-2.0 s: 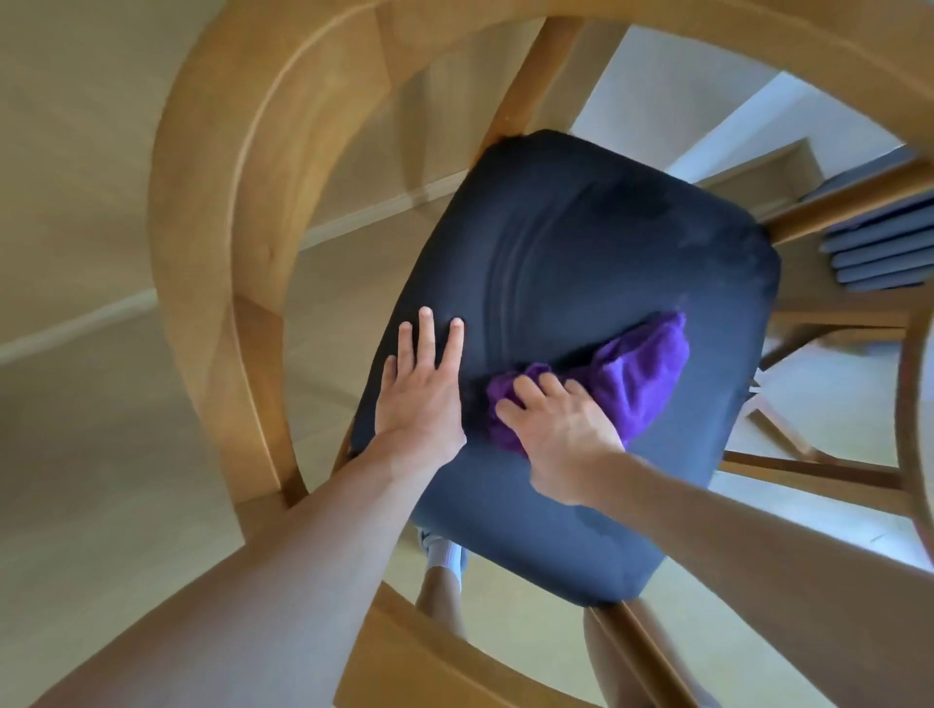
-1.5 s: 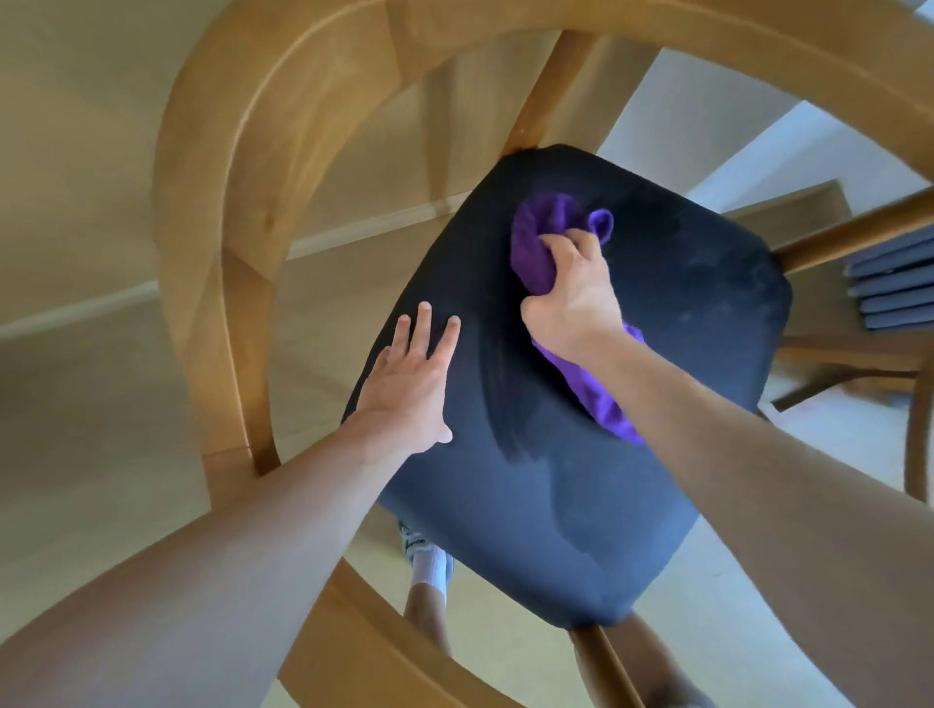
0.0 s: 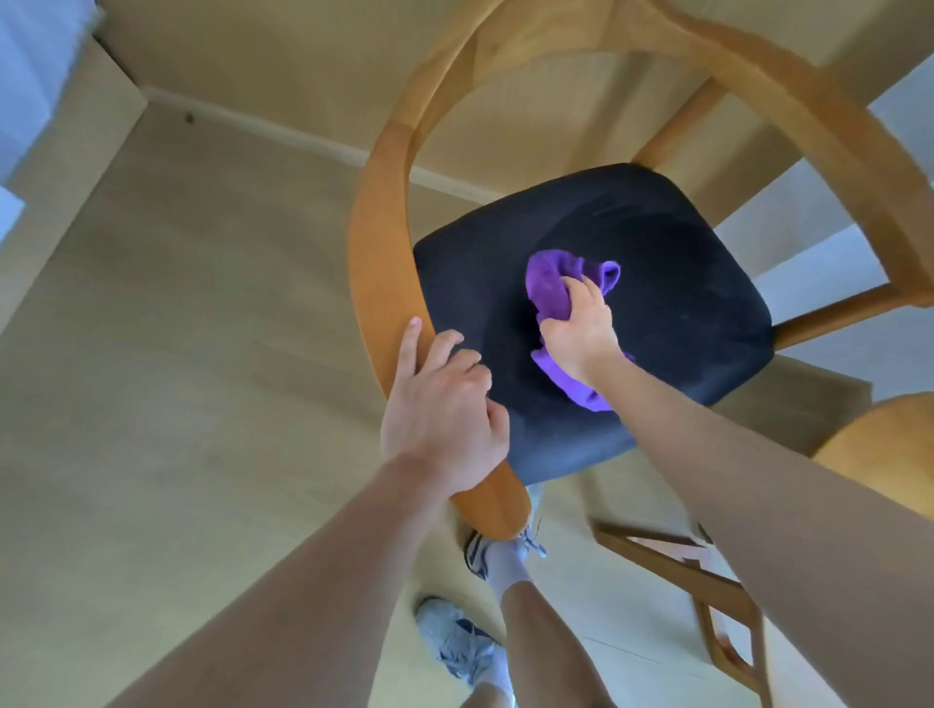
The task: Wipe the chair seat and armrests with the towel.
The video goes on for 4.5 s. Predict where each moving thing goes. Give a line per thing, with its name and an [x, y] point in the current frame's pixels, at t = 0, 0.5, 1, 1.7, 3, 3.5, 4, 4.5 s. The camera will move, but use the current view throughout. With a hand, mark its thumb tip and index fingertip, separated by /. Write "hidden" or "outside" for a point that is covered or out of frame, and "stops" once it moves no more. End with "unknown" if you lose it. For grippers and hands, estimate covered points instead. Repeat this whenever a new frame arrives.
purple towel: [562, 314] [582, 418] [556, 376] [520, 345] [453, 286] [515, 428] [488, 355] [512, 380]
left hand: [481, 403]/[480, 408] [482, 394]/[479, 371] [491, 397]/[480, 394] [483, 404]/[478, 390] [478, 403]/[470, 355] [476, 394]/[463, 366] [469, 394]/[456, 341] [469, 397]/[455, 323]
right hand: [552, 322]/[547, 295] [565, 504]/[542, 479] [500, 434]/[495, 392] [476, 389]/[474, 346] [447, 324]/[442, 278] [484, 456]/[472, 442] [442, 387]/[426, 365] [474, 384]/[462, 375]

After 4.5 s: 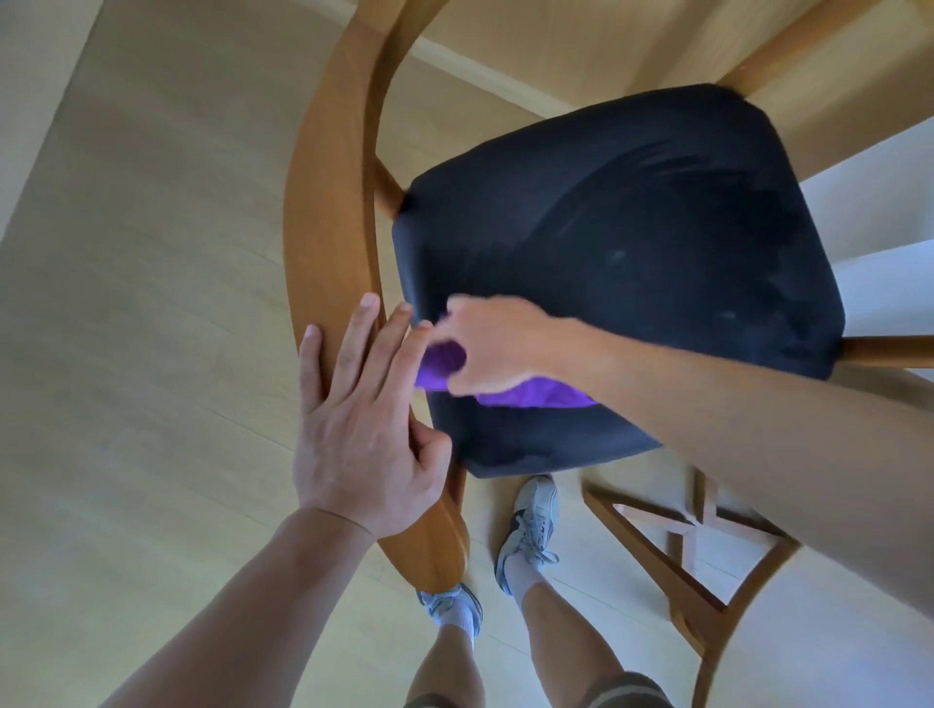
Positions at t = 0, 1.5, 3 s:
purple towel: [493, 377] [459, 202] [605, 216]
left hand: [419, 420]/[419, 323] [385, 175]/[395, 68] [423, 136]/[470, 114]
right hand: [446, 379]/[439, 361] [439, 218]/[436, 167] [599, 201]/[611, 145]

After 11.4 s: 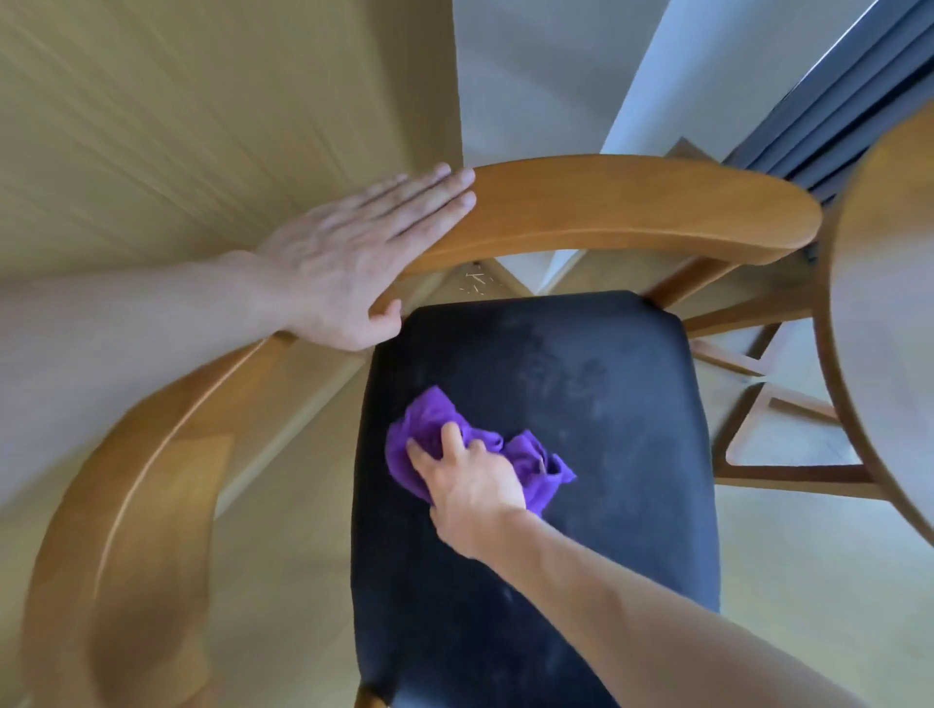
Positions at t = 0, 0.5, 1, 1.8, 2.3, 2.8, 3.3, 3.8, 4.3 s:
purple towel: [470, 450] [572, 327] [610, 355] [589, 371] [628, 342] [653, 337] [636, 350] [659, 382] [674, 437]
right hand: [441, 495]/[411, 431] [541, 345]/[540, 311] [589, 337]/[600, 291] [563, 397]/[564, 345] [611, 329]/[611, 289] [637, 352]/[667, 289] [627, 367]/[635, 335] [612, 389]/[611, 332] [633, 431]/[636, 391]

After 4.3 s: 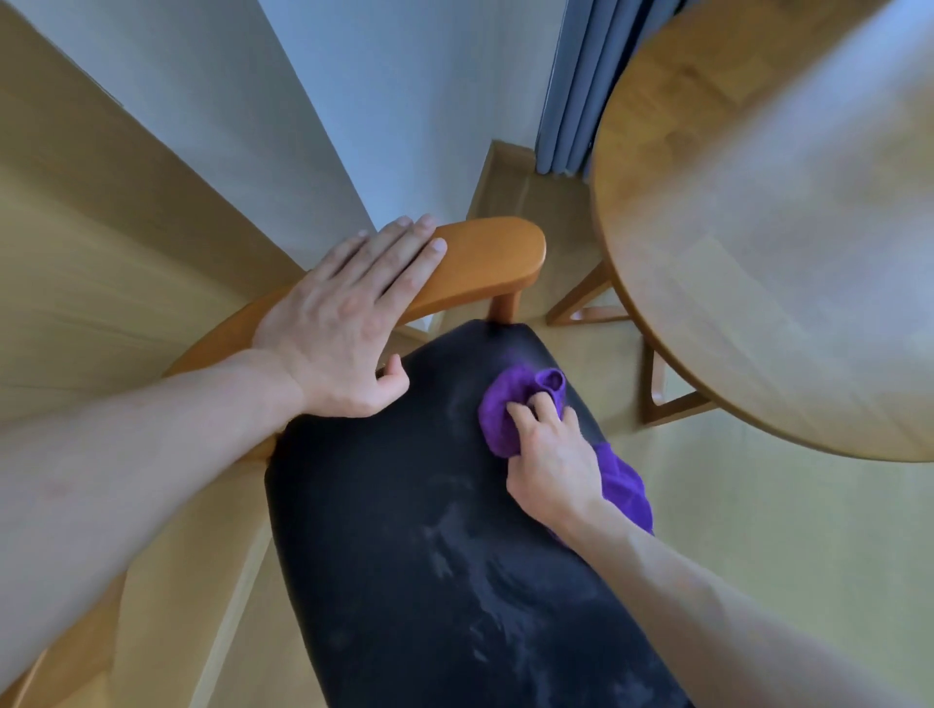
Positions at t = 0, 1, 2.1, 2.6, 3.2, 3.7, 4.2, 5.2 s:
purple towel: [558, 441] [545, 420] [533, 430] [607, 468] [638, 508] [642, 592] [624, 610] [560, 526]
left hand: [401, 354]/[431, 234] [398, 352]/[428, 232] [395, 347]/[429, 233] [400, 348]/[426, 228] [519, 519]/[527, 417] [539, 676]/[470, 557] [537, 681]/[471, 560] [486, 671]/[425, 559]
right hand: [521, 452]/[511, 413] [474, 423]/[480, 368] [540, 374]/[546, 324] [570, 419]/[569, 368] [612, 474]/[607, 431] [656, 630]/[615, 581] [612, 668]/[575, 617] [520, 564]/[485, 505]

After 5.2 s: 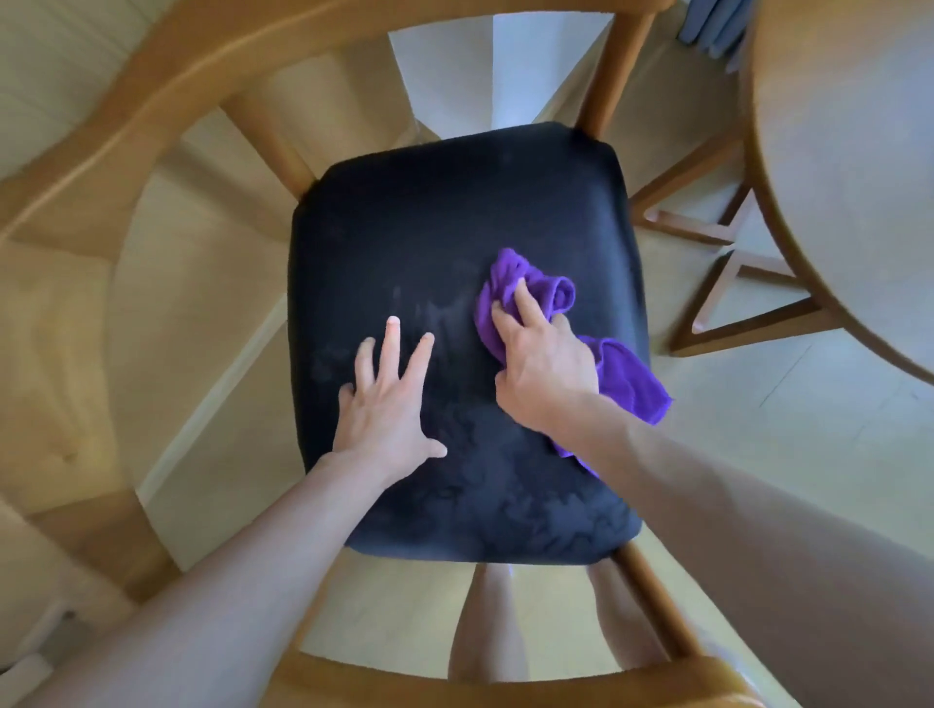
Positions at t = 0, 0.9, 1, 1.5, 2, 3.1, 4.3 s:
purple towel: [566, 347] [552, 424] [526, 376] [507, 429] [505, 421] [518, 439] [514, 440]
left hand: [446, 447]/[425, 328] [422, 443]/[395, 330] [419, 439]/[381, 327] [414, 460]/[364, 335] [395, 450]/[337, 339] [407, 518]/[365, 399] [516, 660]/[469, 593]
right hand: [513, 368]/[499, 304] [507, 438]/[490, 410] [484, 356]/[469, 309] [470, 432]/[443, 397] [470, 479]/[432, 437] [514, 512]/[452, 481] [474, 470]/[428, 421]

